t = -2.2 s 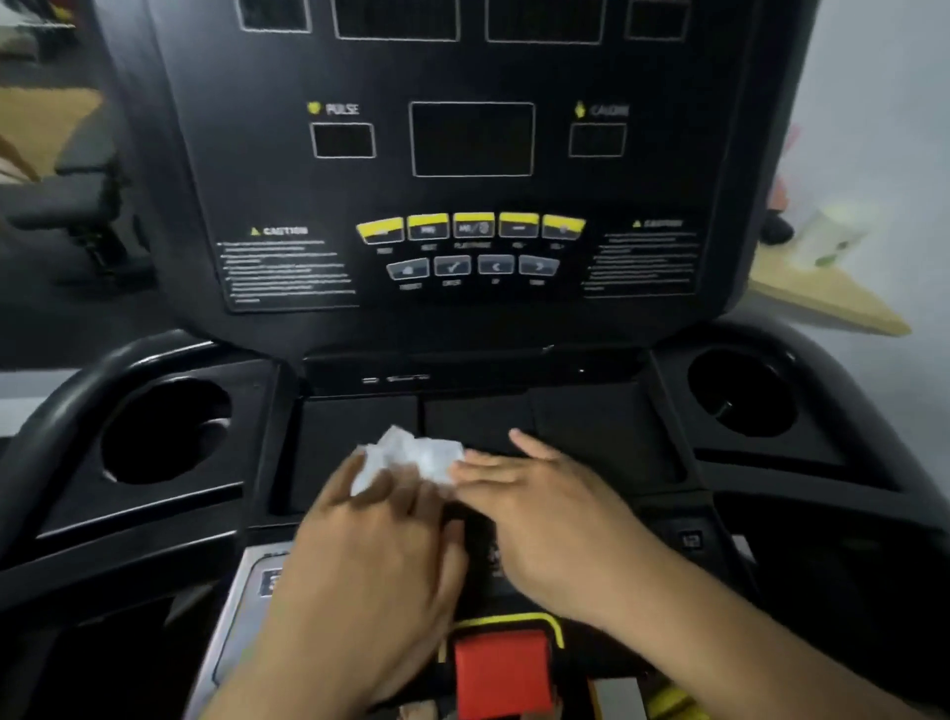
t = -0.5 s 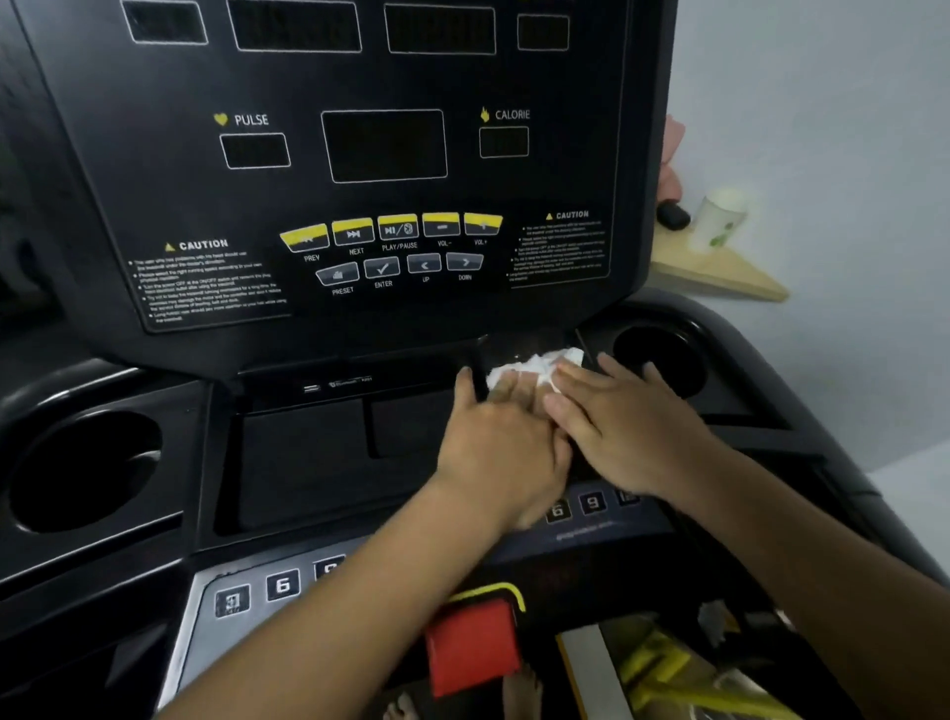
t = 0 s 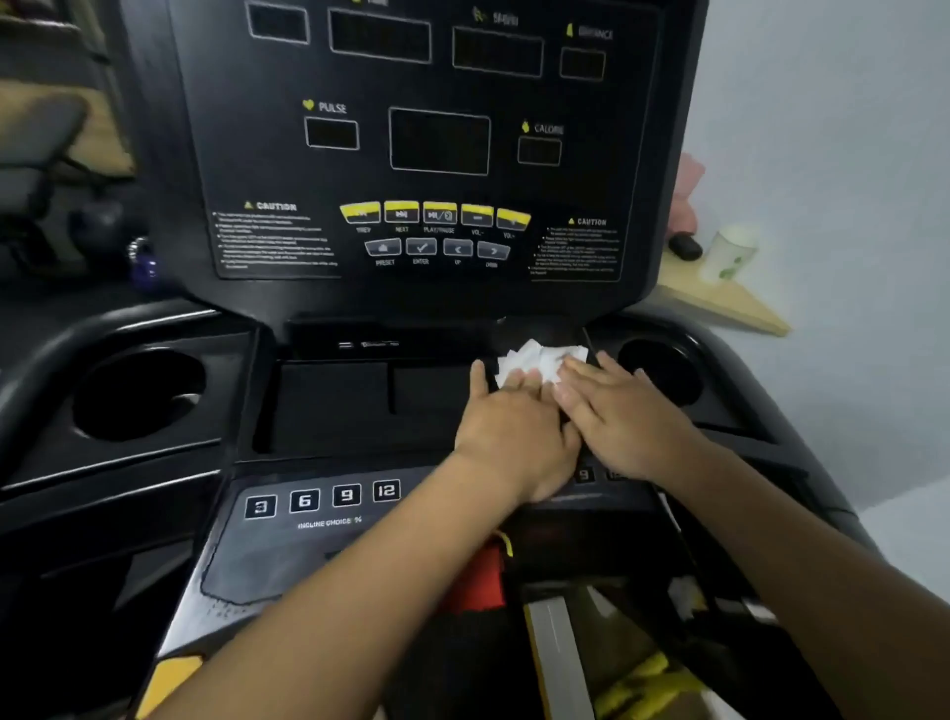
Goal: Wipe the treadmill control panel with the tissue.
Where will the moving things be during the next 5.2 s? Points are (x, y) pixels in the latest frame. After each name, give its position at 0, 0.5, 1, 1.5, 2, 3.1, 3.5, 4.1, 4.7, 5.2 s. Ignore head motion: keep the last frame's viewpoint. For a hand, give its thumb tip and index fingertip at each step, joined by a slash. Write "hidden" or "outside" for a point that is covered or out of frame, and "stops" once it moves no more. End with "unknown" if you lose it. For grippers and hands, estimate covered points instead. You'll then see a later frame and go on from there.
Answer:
white tissue: (539, 365) (549, 368) (542, 364) (558, 411) (557, 400) (648, 485) (640, 513) (622, 499) (651, 531) (654, 528)
left hand: (572, 416)/(552, 375) (588, 422)/(554, 376) (570, 411)/(549, 367) (582, 445)/(559, 431) (570, 429)/(544, 427) (585, 423)/(599, 412) (614, 574)/(612, 519) (648, 580)/(619, 515) (658, 592)/(638, 519) (670, 608)/(646, 519)
right hand: (561, 384)/(556, 366) (570, 388)/(558, 363) (569, 385)/(556, 359) (585, 441)/(568, 425) (582, 424)/(564, 420) (683, 467)/(676, 479) (679, 538)/(686, 492) (659, 592)/(648, 510) (667, 563)/(652, 486) (676, 573)/(665, 496)

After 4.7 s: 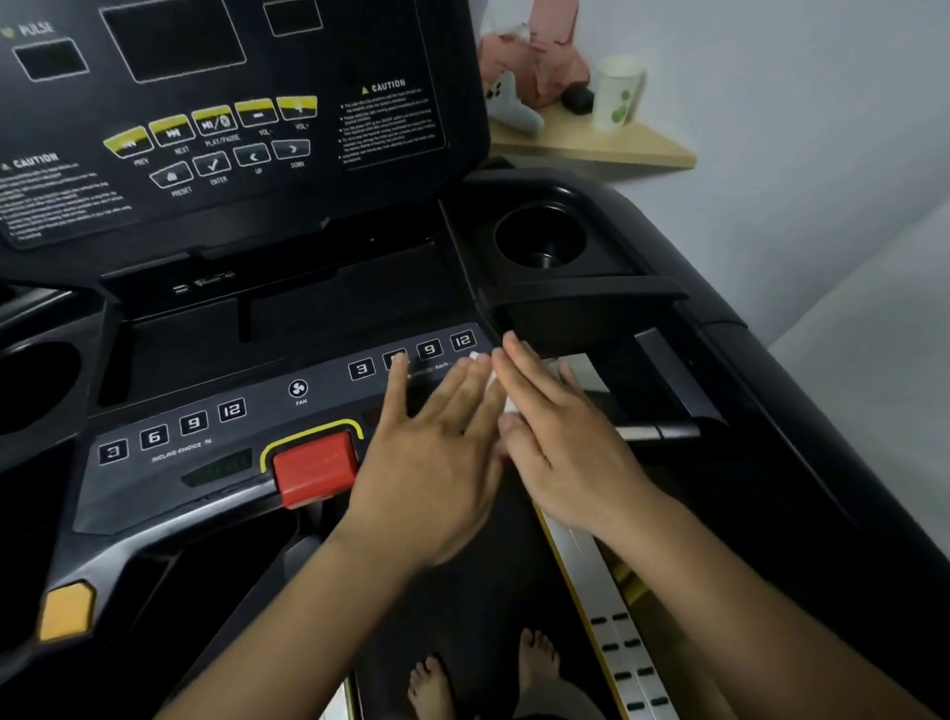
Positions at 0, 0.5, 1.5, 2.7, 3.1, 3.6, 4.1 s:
white tissue: (493, 383) (494, 380) (522, 431) (474, 386) (454, 373) (441, 347) (440, 392)
left hand: (498, 435)/(491, 378) (512, 446)/(496, 375) (574, 511)/(547, 423) (505, 441)/(461, 363) (485, 426)/(439, 350) (487, 419)/(445, 330) (493, 470)/(448, 375)
right hand: (501, 407)/(494, 342) (504, 413)/(512, 349) (534, 473)/(541, 400) (479, 425)/(489, 352) (469, 422)/(478, 351) (446, 383)/(451, 317) (448, 443)/(455, 368)

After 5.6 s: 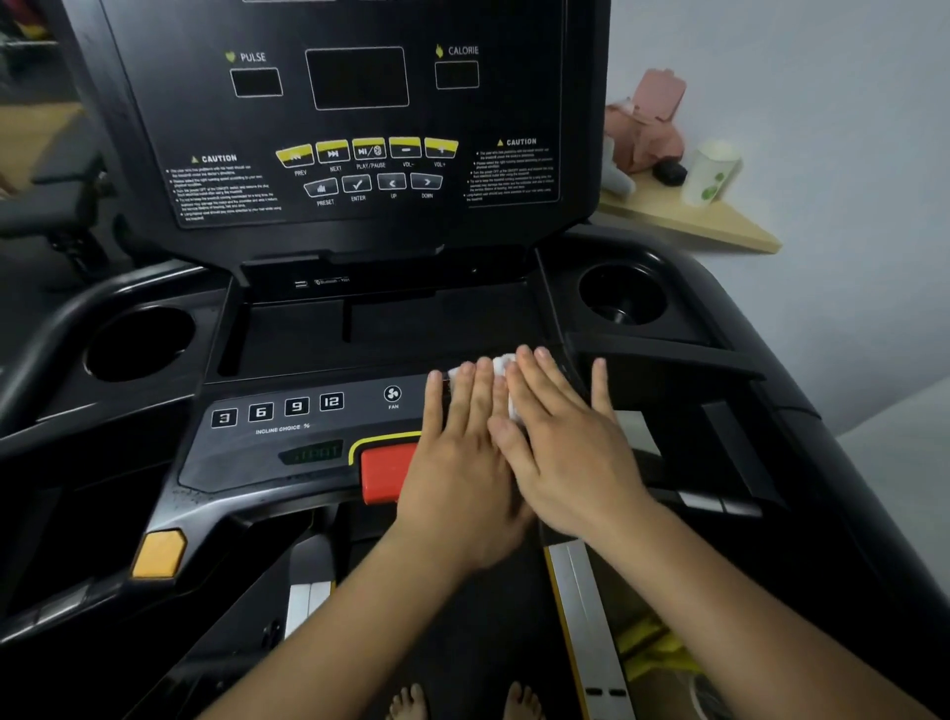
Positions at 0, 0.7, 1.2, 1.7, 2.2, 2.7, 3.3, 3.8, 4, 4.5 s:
white tissue: (497, 380) (469, 385) (455, 383) (455, 427) (443, 433) (420, 390) (394, 416) (391, 441) (375, 392) (375, 395)
left hand: (541, 470)/(512, 373) (509, 471)/(474, 373) (491, 476)/(455, 377) (481, 520)/(449, 419) (452, 538)/(432, 426) (454, 471)/(421, 370) (435, 501)/(397, 417) (399, 489)/(379, 425) (378, 430)/(366, 369) (369, 461)/(367, 404)
right hand: (502, 414)/(508, 355) (475, 418)/(483, 361) (457, 415)/(466, 360) (453, 465)/(465, 409) (445, 479)/(459, 419) (423, 418)/(432, 367) (391, 455)/(404, 394) (395, 478)/(409, 411) (374, 419)/(389, 354) (353, 468)/(370, 399)

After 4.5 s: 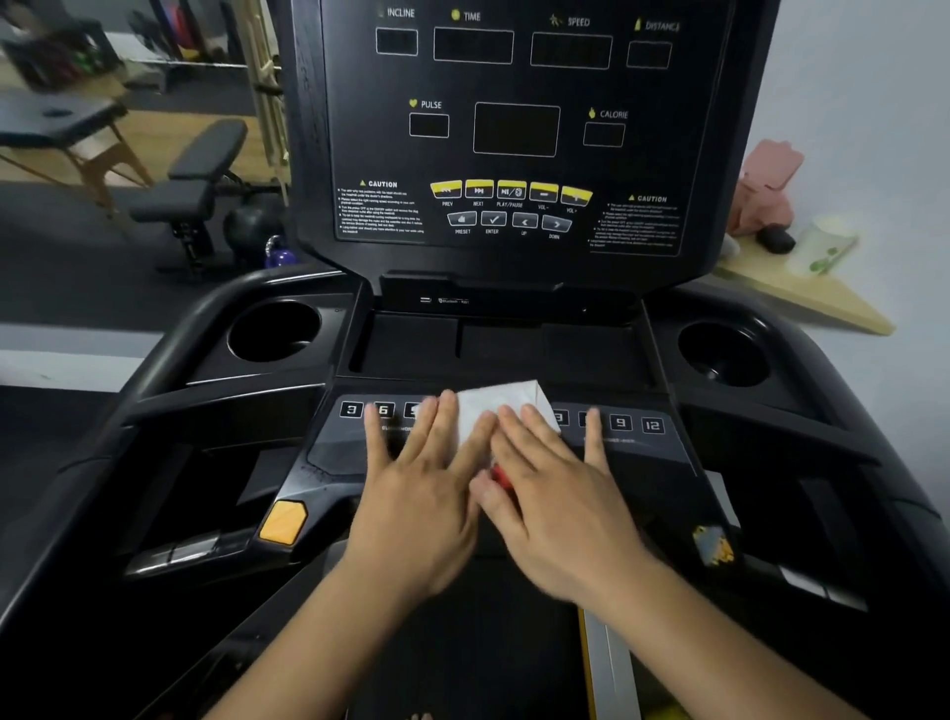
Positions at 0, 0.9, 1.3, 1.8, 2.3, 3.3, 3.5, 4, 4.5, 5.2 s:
white tissue: (493, 413) (451, 435) (433, 442) (410, 435) (377, 396) (337, 407) (337, 422) (325, 412) (332, 474) (326, 424)
left hand: (478, 473)/(477, 419) (447, 505)/(434, 451) (450, 524)/(424, 458) (433, 512)/(396, 449) (405, 467)/(362, 406) (346, 486)/(323, 409) (364, 508)/(326, 429) (364, 495)/(313, 415) (370, 572)/(330, 501) (347, 523)/(298, 457)
right hand: (476, 477)/(485, 415) (422, 499)/(451, 446) (410, 506)/(431, 448) (391, 501)/(410, 447) (362, 444)/(372, 394) (319, 474)/(328, 413) (326, 481)/(336, 425) (308, 457)/(318, 405) (350, 562)/(347, 503) (355, 514)/(322, 439)

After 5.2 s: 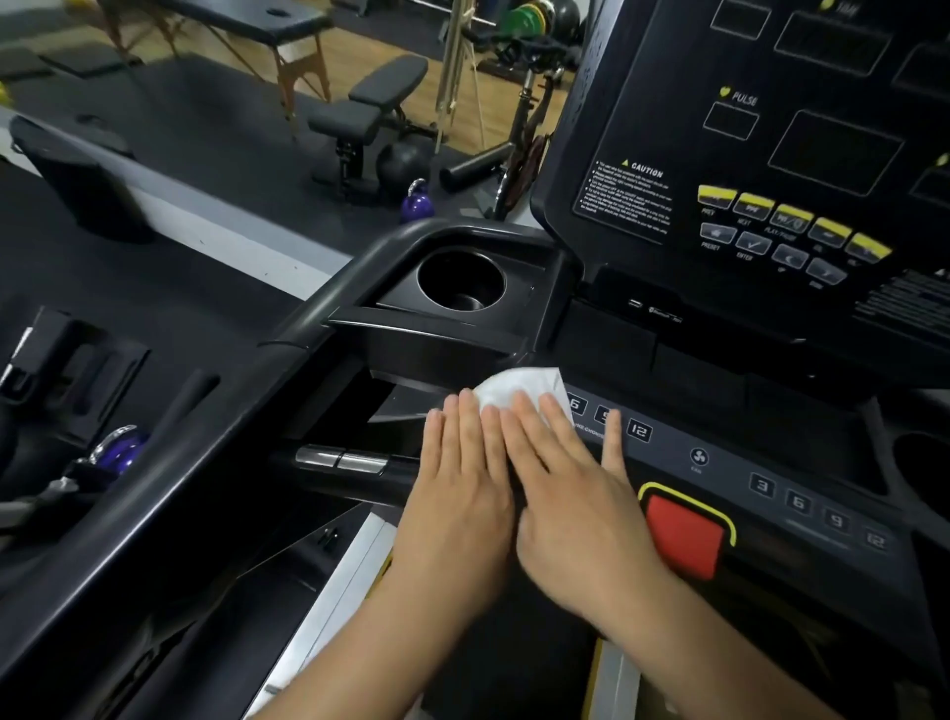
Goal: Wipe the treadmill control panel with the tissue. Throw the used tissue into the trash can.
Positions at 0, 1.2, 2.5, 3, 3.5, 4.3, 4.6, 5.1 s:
white tissue: (517, 396) (594, 396) (593, 445) (919, 577) (648, 472) (670, 419) (832, 541) outside
left hand: (502, 499)/(476, 416) (603, 492)/(595, 392) (576, 604)/(573, 479) (876, 710)/(949, 589) (577, 552)/(597, 482) (616, 529)/(665, 426) (756, 598)/(820, 562) outside
right hand: (530, 500)/(509, 409) (608, 484)/(602, 380) (620, 559)/(595, 467) (903, 710)/(913, 607) (663, 594)/(648, 500) (692, 509)/(670, 432) (834, 614)/(846, 562) outside

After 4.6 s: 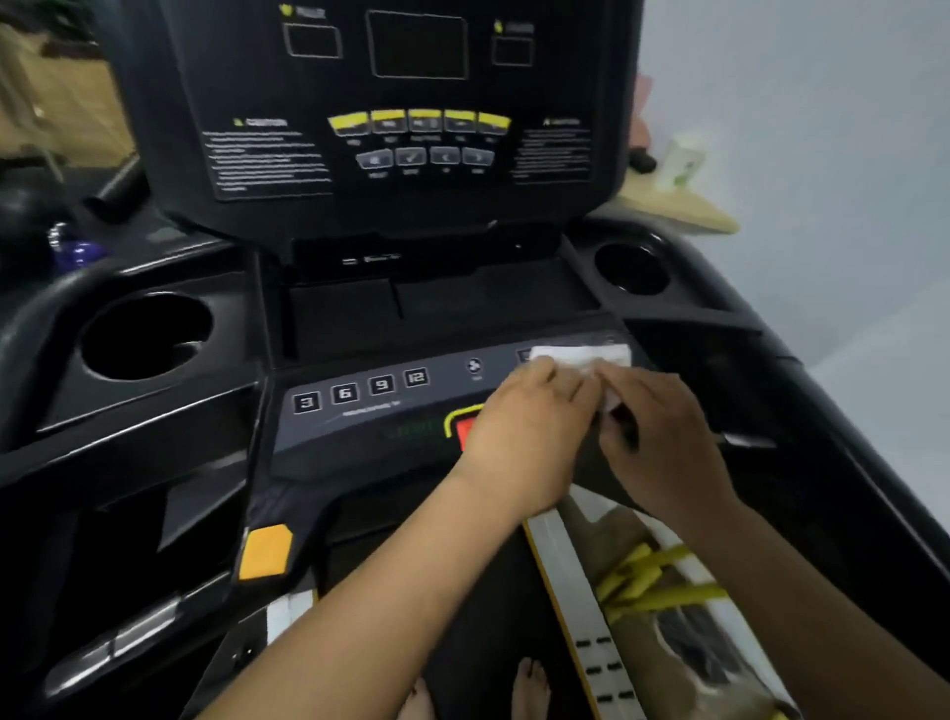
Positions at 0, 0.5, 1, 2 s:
white tissue: (583, 364) (893, 608) hidden outside
left hand: (564, 440)/(585, 383) (855, 606)/(911, 612) outside outside
right hand: (609, 412)/(599, 371) outside/(920, 625) unknown

